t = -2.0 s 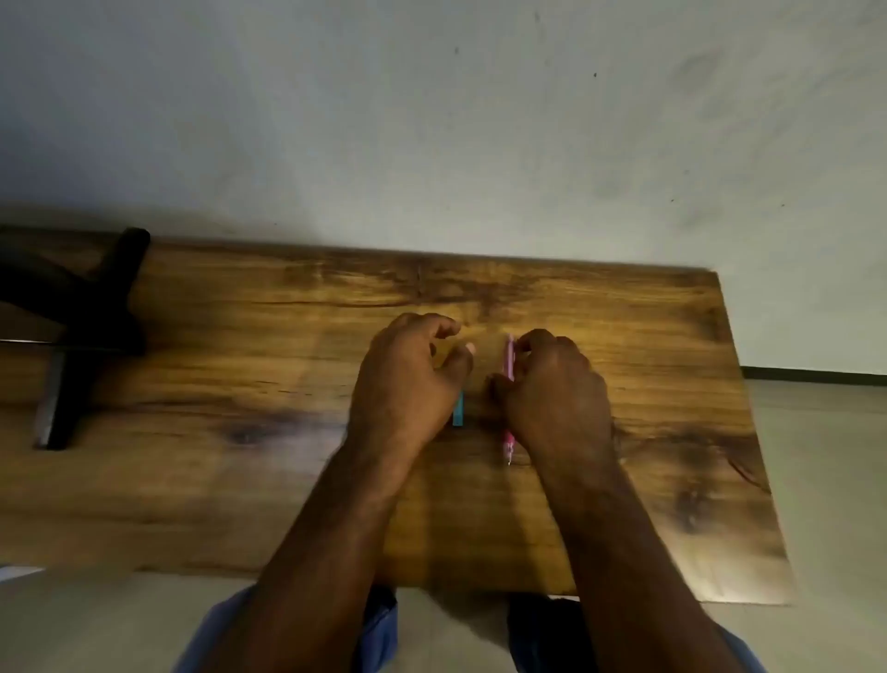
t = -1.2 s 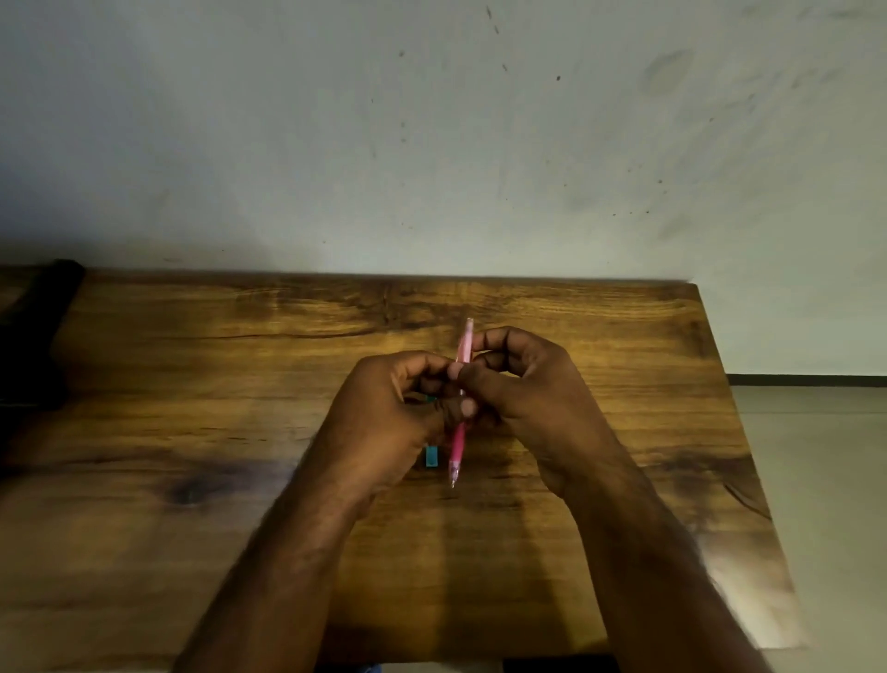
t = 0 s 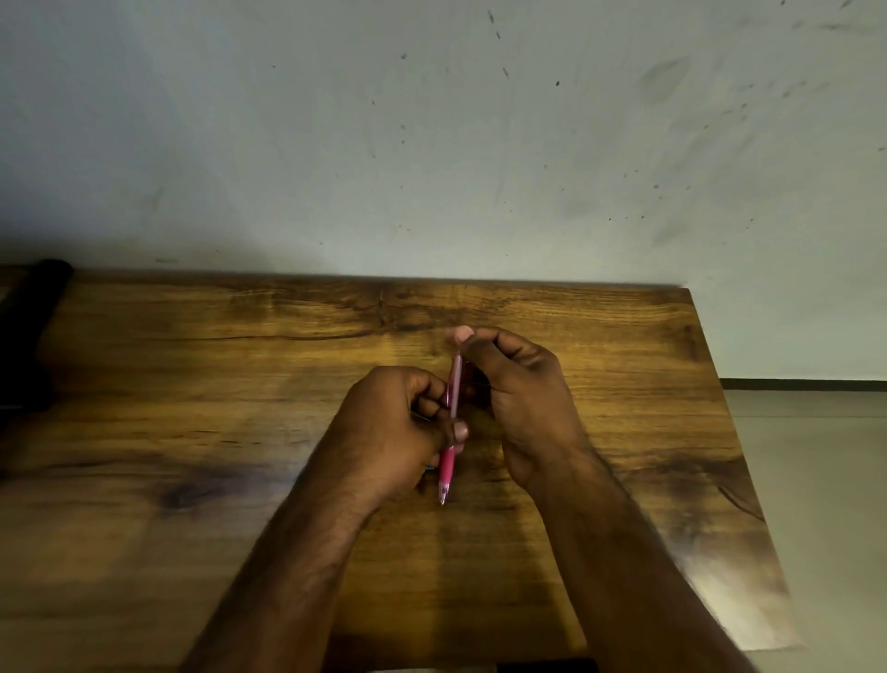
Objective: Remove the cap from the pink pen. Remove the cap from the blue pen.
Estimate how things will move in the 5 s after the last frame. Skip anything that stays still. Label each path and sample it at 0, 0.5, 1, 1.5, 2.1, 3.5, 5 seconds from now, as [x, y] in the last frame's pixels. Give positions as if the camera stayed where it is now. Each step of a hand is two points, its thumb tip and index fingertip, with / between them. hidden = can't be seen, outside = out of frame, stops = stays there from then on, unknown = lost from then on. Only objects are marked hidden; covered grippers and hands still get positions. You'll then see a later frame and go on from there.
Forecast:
pink mechanical pencil: [452, 420] [447, 413] [443, 411] [456, 418] [462, 427] [458, 423] [464, 444]
teal lead case: [427, 459] [427, 459] [427, 459] hidden hidden hidden [441, 387]
small pink pencil cap: [459, 346] hidden hidden hidden [483, 371] hidden hidden
tiny white eraser: hidden [449, 339] [446, 339] [468, 341] hidden hidden hidden
left hand: [460, 428]/[464, 407] [460, 413]/[455, 392] [459, 411]/[453, 392] [472, 417]/[466, 392] [481, 427]/[473, 408] [479, 418]/[472, 398] [466, 388]/[442, 377]
right hand: [461, 333]/[447, 337] [488, 362]/[487, 359] [484, 359]/[491, 355] [473, 330]/[472, 354] [499, 321]/[501, 346] [453, 391]/[467, 387] [468, 348]/[472, 350]

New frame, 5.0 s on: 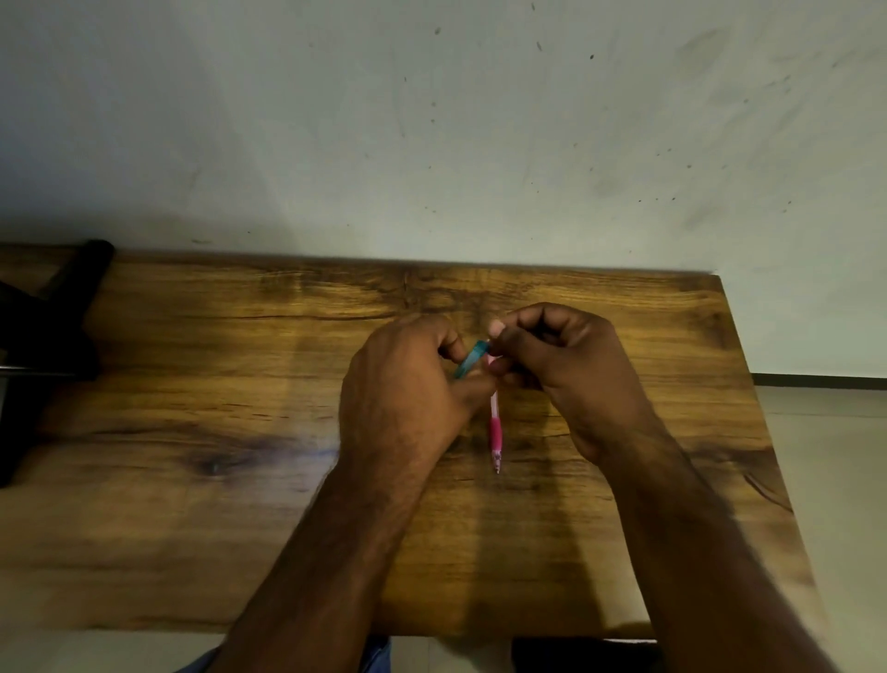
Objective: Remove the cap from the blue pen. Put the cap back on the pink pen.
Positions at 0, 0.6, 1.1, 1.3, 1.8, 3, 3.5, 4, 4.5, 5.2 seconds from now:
teal lead case: [467, 364] [462, 368] [429, 344] [425, 341] [429, 342] [439, 341] [433, 328] [431, 355] [440, 357] [456, 359]
small teal case cap: [482, 346] [484, 352] [468, 369] [461, 376] [446, 393] stops
thin pencil lead: hidden hidden hidden hidden hidden hidden [489, 324] [522, 314] [505, 308] [483, 310]
left hand: [491, 368]/[467, 357] [487, 374]/[482, 350] [456, 346]/[443, 319] [451, 340]/[440, 316] [458, 340]/[446, 310] [459, 345]/[464, 315] [449, 336]/[457, 303] [448, 362]/[445, 338] [474, 339]/[453, 299] [471, 317]/[467, 312]
right hand: [494, 328]/[497, 331] [491, 340]/[494, 336] [464, 367]/[455, 357] [454, 382]/[441, 371] [475, 339]/[463, 333] [484, 340]/[479, 324] [508, 328]/[510, 311] [542, 317]/[549, 301] [530, 306]/[542, 274] [500, 313]/[491, 306]

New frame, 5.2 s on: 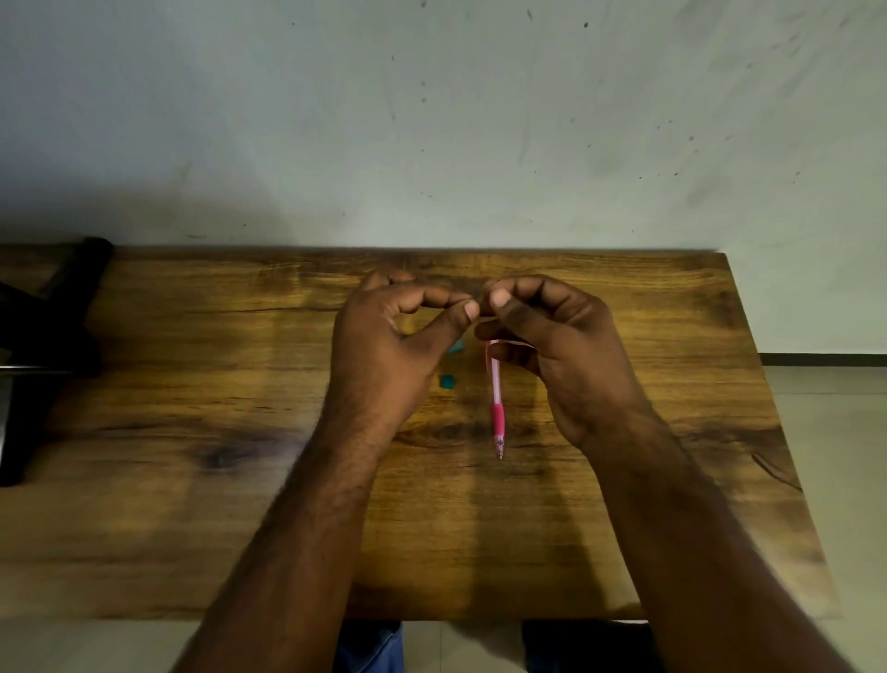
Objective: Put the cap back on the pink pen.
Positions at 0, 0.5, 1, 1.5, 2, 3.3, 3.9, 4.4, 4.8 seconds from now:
pink mechanical pencil: [498, 391] [498, 391] [495, 383] [470, 331] [453, 322] [450, 301] [455, 308] [448, 309] [448, 311]
tiny white eraser: [528, 335] [528, 335] [528, 335] [528, 335] [528, 335] [528, 335] [528, 335] [528, 335] [530, 314]
thin pencil lead: [481, 297] [526, 279] [548, 277] [550, 262] [538, 262] hidden hidden hidden hidden
left hand: [469, 304]/[465, 299] [492, 314]/[473, 316] [517, 373]/[480, 378] [495, 332]/[479, 316] [469, 321]/[461, 299] [459, 303]/[452, 281] [467, 309]/[460, 287] [466, 311]/[459, 292] [464, 312]/[458, 295]
right hand: [499, 299]/[490, 293] [548, 277]/[543, 277] [576, 272]/[572, 279] [583, 255]/[571, 264] [575, 250]/[556, 255] [566, 253]/[522, 272] [544, 267]/[504, 280] [550, 313]/[543, 302] [531, 325]/[528, 327]

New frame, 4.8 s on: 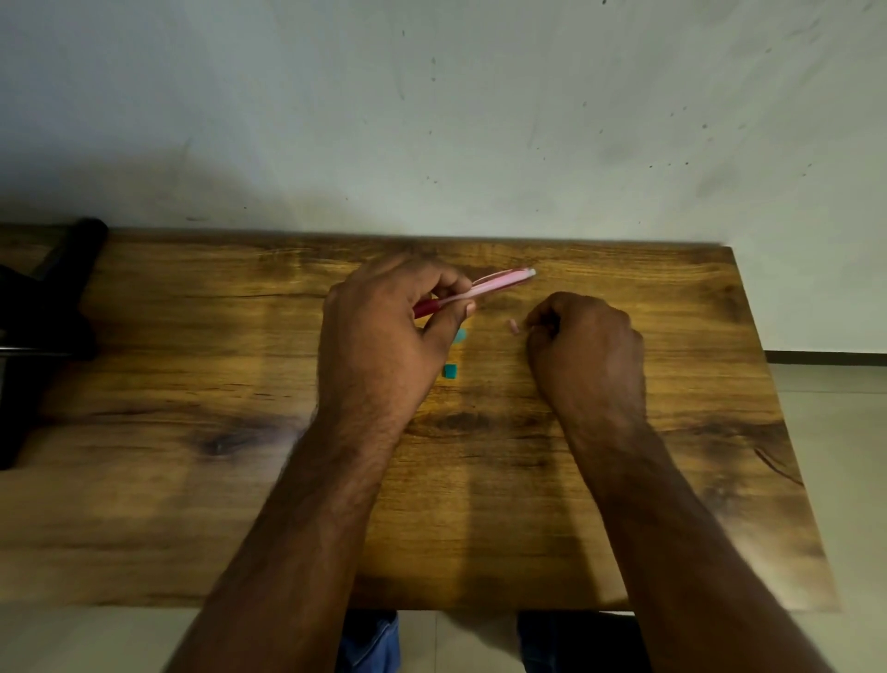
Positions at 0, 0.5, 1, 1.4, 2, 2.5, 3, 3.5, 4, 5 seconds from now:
pink mechanical pencil: [453, 298] [454, 300] [455, 302] [453, 302] [457, 302] [452, 300] [450, 301] [454, 301] [455, 304] [476, 320]
small pink pencil cap: [514, 326] [514, 326] [514, 326] [514, 326] [514, 326] [514, 326] [526, 302] [539, 275] [530, 277] [519, 259]
tiny white eraser: [535, 305] [538, 272] [537, 272] [535, 273] [531, 274] [528, 275] [529, 277] [529, 277] hidden hidden
left hand: [470, 300]/[463, 283] [471, 303]/[464, 282] [470, 301]/[464, 280] [466, 301]/[463, 282] [465, 299]/[462, 280] [456, 300]/[458, 280] [458, 302]/[457, 282] [459, 304]/[461, 282] [459, 304]/[458, 284] [494, 320]/[483, 302]
right hand: [535, 315]/[532, 318] [552, 274]/[552, 253] [541, 281]/[539, 262] [538, 283]/[535, 264] [536, 285]/[529, 266] [541, 284]/[539, 262] [528, 309]/[511, 295] [544, 277]/[539, 261] [536, 284]/[533, 266] [504, 298]/[525, 279]

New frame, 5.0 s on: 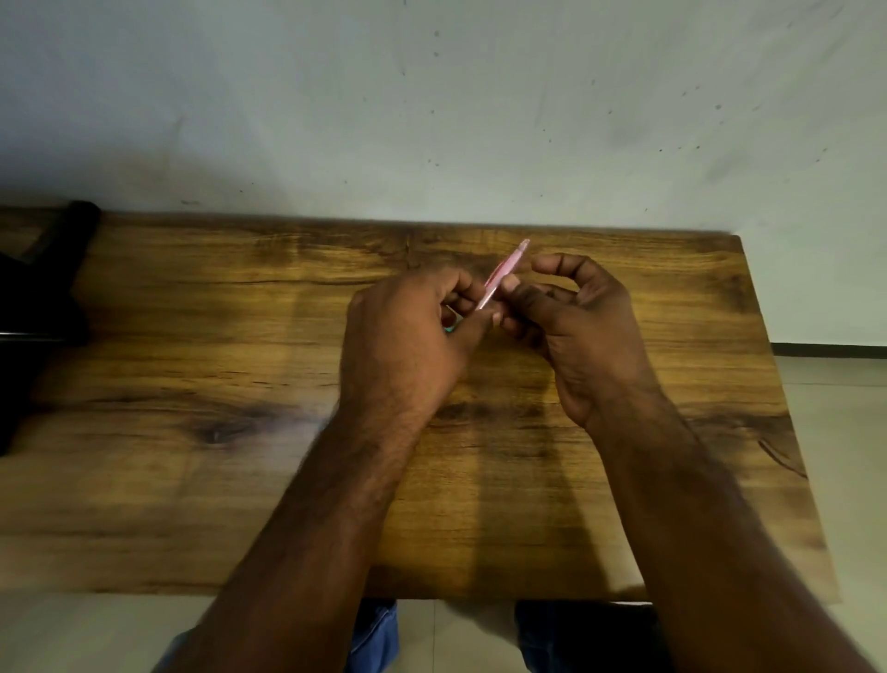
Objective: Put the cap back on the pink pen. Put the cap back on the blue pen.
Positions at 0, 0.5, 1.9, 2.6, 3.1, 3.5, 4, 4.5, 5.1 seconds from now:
pink mechanical pencil: [482, 303] [496, 340] [527, 367] [527, 367] [527, 367] [527, 367] [527, 367] [521, 309] [560, 303]
teal lead case: [450, 327] hidden [436, 328] [468, 309] [461, 310] [456, 315] [443, 343] [443, 355] [443, 355]
small pink pencil cap: [524, 244] [497, 271] hidden hidden hidden hidden [526, 282] [536, 239] [624, 268]
small teal case cap: hidden hidden hidden [501, 288] [492, 293] [469, 297] [441, 307] hidden hidden
left hand: [498, 307]/[486, 289] [469, 309]/[475, 299] [452, 325]/[434, 307] [483, 315]/[472, 298] [475, 313]/[464, 295] [471, 318]/[450, 318] [461, 322]/[424, 330] [468, 296]/[443, 299] [481, 286]/[476, 301]
right hand: [508, 285]/[530, 265] [500, 320]/[508, 304] [485, 306]/[490, 302] [513, 291]/[514, 280] [504, 298]/[506, 287] [504, 295]/[505, 279] [531, 297]/[531, 288] [526, 287]/[515, 279] [630, 244]/[589, 275]

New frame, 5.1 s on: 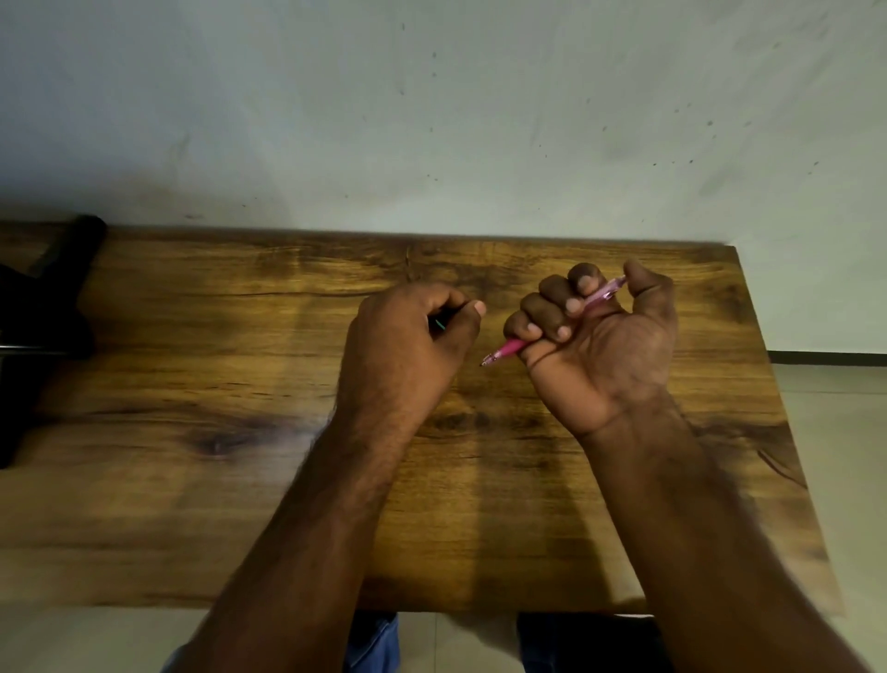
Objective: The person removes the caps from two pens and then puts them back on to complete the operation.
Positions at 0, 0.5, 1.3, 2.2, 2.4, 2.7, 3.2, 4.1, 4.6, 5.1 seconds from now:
pink mechanical pencil: [554, 321] [567, 317] [568, 319] [565, 320] [565, 320] [568, 320] [570, 319] [580, 318] [569, 309] [567, 308]
small pink pencil cap: [621, 280] [636, 282] [645, 285] [641, 286] [643, 286] [645, 287] [646, 286] [643, 288] [631, 282] [635, 280]
left hand: [480, 299]/[475, 313] [476, 298]/[472, 313] [478, 307]/[475, 320] [478, 311]/[475, 318] [480, 311]/[476, 318] [479, 310]/[475, 318] [475, 307]/[475, 310] [445, 274]/[448, 251] [426, 286]/[446, 242] [428, 274]/[449, 240]
right hand: [626, 257]/[586, 288] [641, 264]/[594, 288] [648, 266]/[595, 290] [647, 270]/[595, 292] [646, 271]/[597, 294] [650, 272]/[600, 293] [649, 271]/[601, 290] [648, 272]/[606, 293] [634, 268]/[594, 290] [638, 268]/[598, 287]

